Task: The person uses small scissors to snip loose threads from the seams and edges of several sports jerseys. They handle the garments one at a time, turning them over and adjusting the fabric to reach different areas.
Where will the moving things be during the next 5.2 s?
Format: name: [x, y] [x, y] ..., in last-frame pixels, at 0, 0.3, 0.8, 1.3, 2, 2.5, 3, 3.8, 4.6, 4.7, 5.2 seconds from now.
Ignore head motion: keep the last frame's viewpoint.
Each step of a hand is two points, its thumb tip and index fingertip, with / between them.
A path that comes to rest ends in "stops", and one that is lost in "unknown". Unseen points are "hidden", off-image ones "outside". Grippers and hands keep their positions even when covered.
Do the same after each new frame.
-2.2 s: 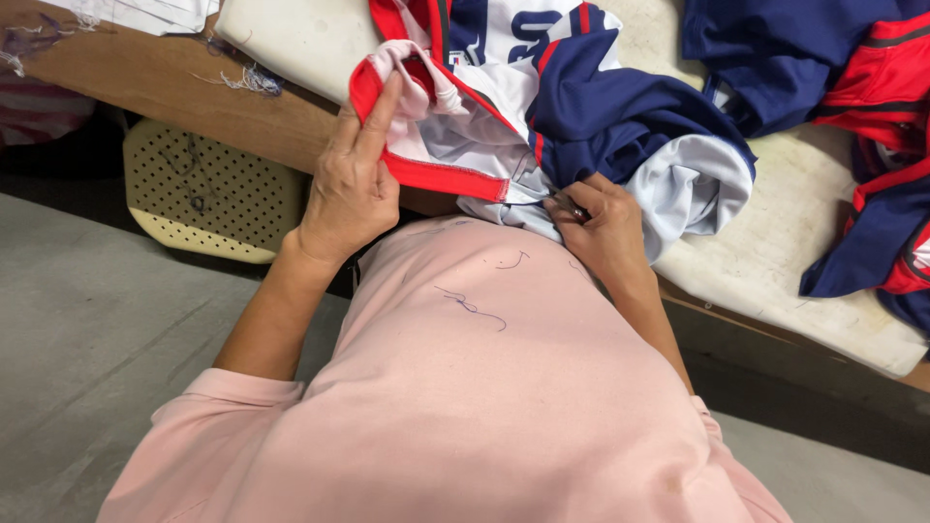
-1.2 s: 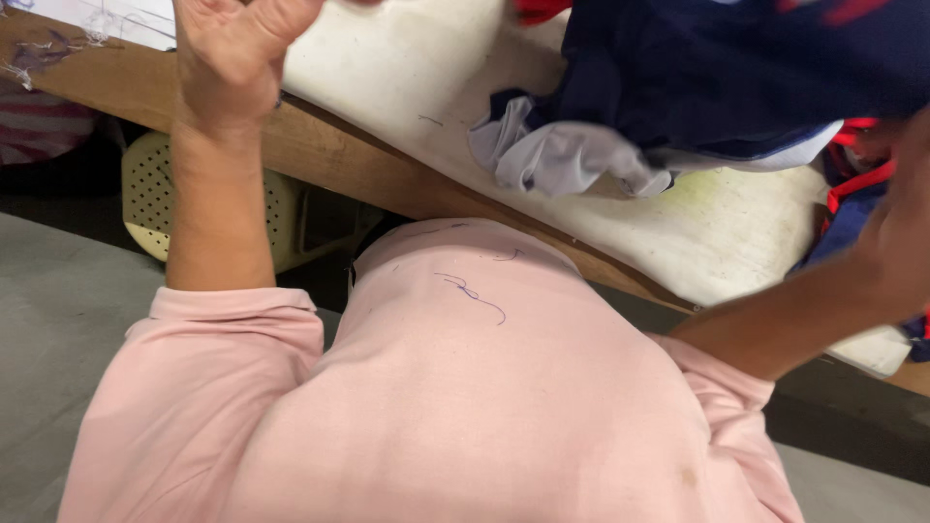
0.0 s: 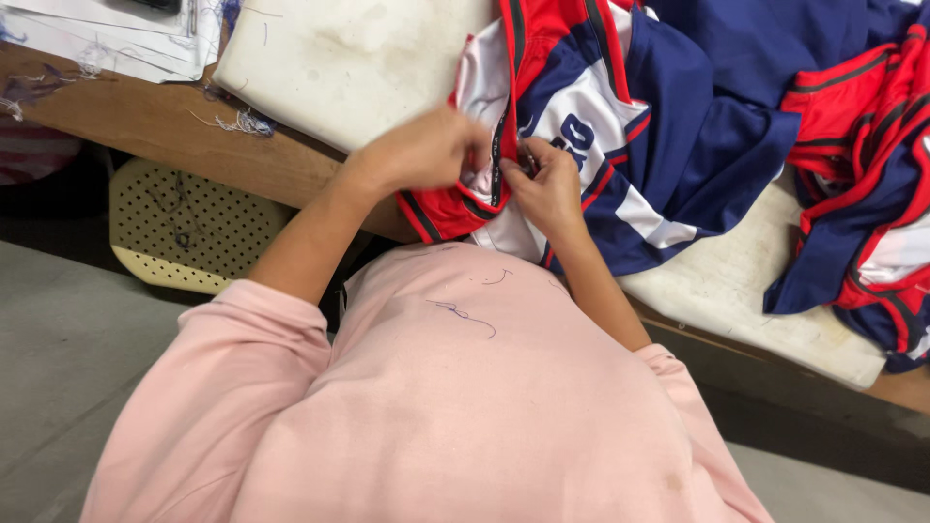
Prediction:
navy, red and white jersey with name lettering: [610, 145] [599, 136] [588, 148] [601, 145] [589, 152] [594, 152] [599, 146] [609, 143] [599, 135] [602, 134] [588, 137]
small dark thread snips: [526, 160] [611, 173] [644, 182] [623, 199] [577, 127] [608, 157] [600, 161] [584, 168] [631, 195] [654, 187] [593, 133]
left hand: [459, 152]/[491, 150] [518, 72]/[527, 69] [453, 101]/[484, 103] [467, 131]/[530, 82] [465, 44]/[445, 27] [513, 120]/[497, 64] [541, 158]/[556, 97] [557, 140]/[568, 97] [476, 54]/[478, 29] [487, 71]/[470, 54] [477, 80]/[453, 67]
right hand: [500, 160]/[507, 157] [581, 190]/[575, 170] [622, 186]/[606, 187] [578, 164]/[582, 168] [537, 141]/[536, 134] [570, 161]/[554, 147] [622, 145]/[616, 135] [569, 165]/[598, 160] [611, 181]/[621, 166] [629, 173]/[643, 156] [581, 131]/[593, 142]

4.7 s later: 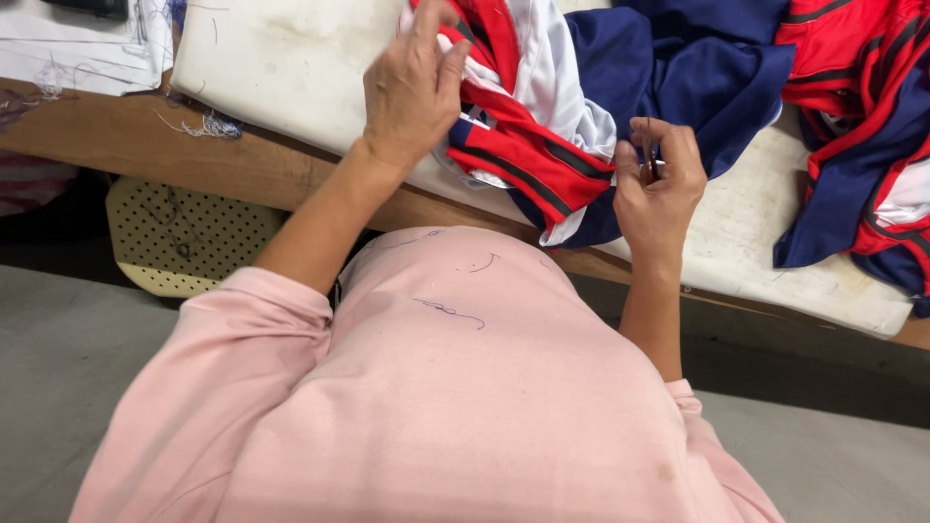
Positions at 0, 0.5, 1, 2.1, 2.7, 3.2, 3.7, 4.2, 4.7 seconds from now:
navy, red and white jersey with name lettering: [589, 109] [576, 112] [573, 106] [566, 105] [561, 107] [567, 109] [558, 113] [556, 113] [559, 106]
small dark thread snips: [648, 160] [581, 108] [674, 131] [535, 156] [550, 143] [536, 151] [523, 156] [512, 154] [560, 153]
left hand: [461, 53]/[443, 36] [453, 63]/[430, 52] [414, 109]/[392, 18] [394, 134]/[402, 39] [473, 162]/[457, 126] [492, 147]/[486, 139] [489, 150]/[488, 145] [486, 153]/[479, 148] [472, 142]/[458, 144]
right hand: [621, 147]/[635, 128] [568, 107]/[582, 117] [657, 126]/[649, 127] [475, 160]/[497, 142] [505, 168]/[510, 155] [522, 154]/[535, 143] [502, 157]/[519, 150] [499, 160]/[514, 155] [521, 156]/[533, 127]

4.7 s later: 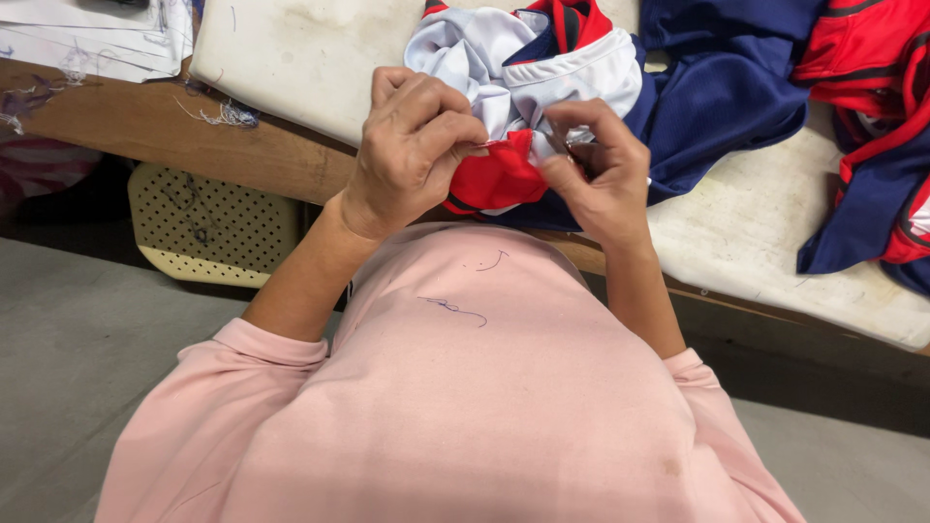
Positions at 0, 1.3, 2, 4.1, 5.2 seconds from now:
navy, red and white jersey with name lettering: [581, 102] [577, 106] [566, 115] [512, 112] [478, 77]
small dark thread snips: [581, 150] [534, 163] [625, 134] [770, 297] [693, 238]
left hand: [492, 138]/[477, 140] [507, 173]/[502, 162] [424, 180]/[431, 179] [297, 55]/outside [471, 186]/[493, 52]
right hand: [541, 152]/[554, 123] [515, 168]/[540, 156] [607, 137]/[633, 116] [751, 286]/[756, 284] [684, 233]/[685, 230]

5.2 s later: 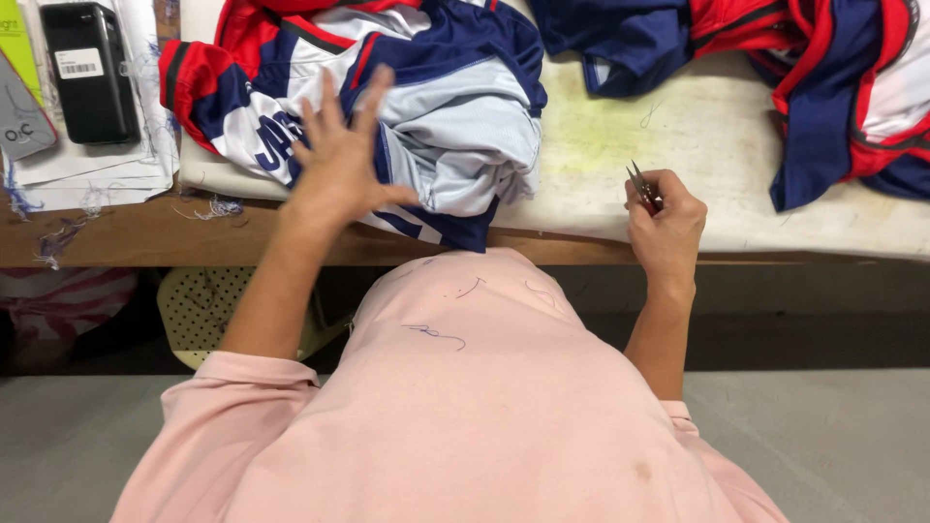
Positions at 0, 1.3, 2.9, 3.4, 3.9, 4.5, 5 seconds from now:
navy, red and white jersey with number 30: [857, 87] [857, 87] [857, 43] [715, 63] [475, 74] [532, 91] [534, 105]
small dark thread snips: [644, 189] [526, 182] [834, 120] hidden hidden [565, 186] [448, 105]
left hand: [410, 207]/[383, 82] [465, 192]/[490, 161] unknown
right hand: [633, 187]/[633, 184] [513, 176]/[506, 148] [807, 117]/[841, 114] [710, 170]/[808, 41] [684, 48]/[724, 12] [561, 188]/[573, 172] [451, 118]/[441, 105]

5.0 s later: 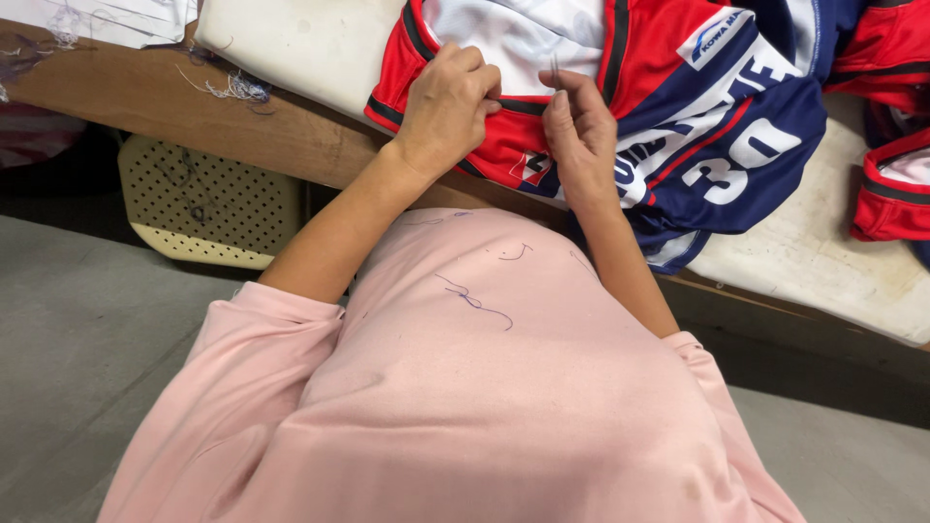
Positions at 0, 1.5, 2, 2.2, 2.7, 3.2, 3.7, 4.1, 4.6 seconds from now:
navy, red and white jersey with number 30: [639, 116] [630, 130] [636, 127] [631, 128] [644, 135] [637, 146] [645, 155] [658, 151] [662, 146]
small dark thread snips: [558, 83] [592, 17] outside outside [609, 75] [624, 85] [640, 22] [622, 85] [590, 81]
right hand: [557, 98]/[550, 80] [605, 32]/[608, 11] outside outside [583, 75]/[605, 60] [583, 69]/[596, 74] [602, 42]/[611, 52] [615, 84]/[610, 83] [593, 90]/[598, 104]

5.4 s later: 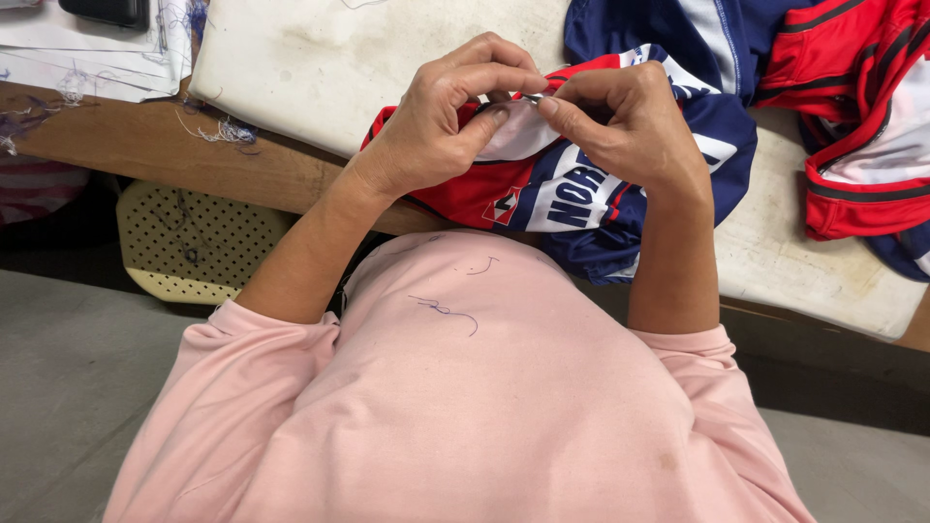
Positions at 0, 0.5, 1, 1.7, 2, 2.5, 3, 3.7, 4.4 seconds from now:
navy, red and white jersey with number 30: [589, 145] [578, 133] [626, 95] [580, 125] [583, 134] [595, 132] [599, 136] stops
small dark thread snips: [541, 100] [577, 115] [832, 70] [716, 67] [720, 62] [702, 46] [585, 125] [579, 109] [550, 121]
left hand: [507, 111]/[543, 95] [499, 58]/outside unknown
right hand: [544, 106]/[554, 115] [551, 105]/[577, 106] [779, 62]/[766, 64] [696, 85]/[684, 81] [704, 86]/[689, 83] [665, 65]/[667, 56] [589, 127]/[590, 133] [543, 114]/[564, 115] [561, 122]/[550, 136]

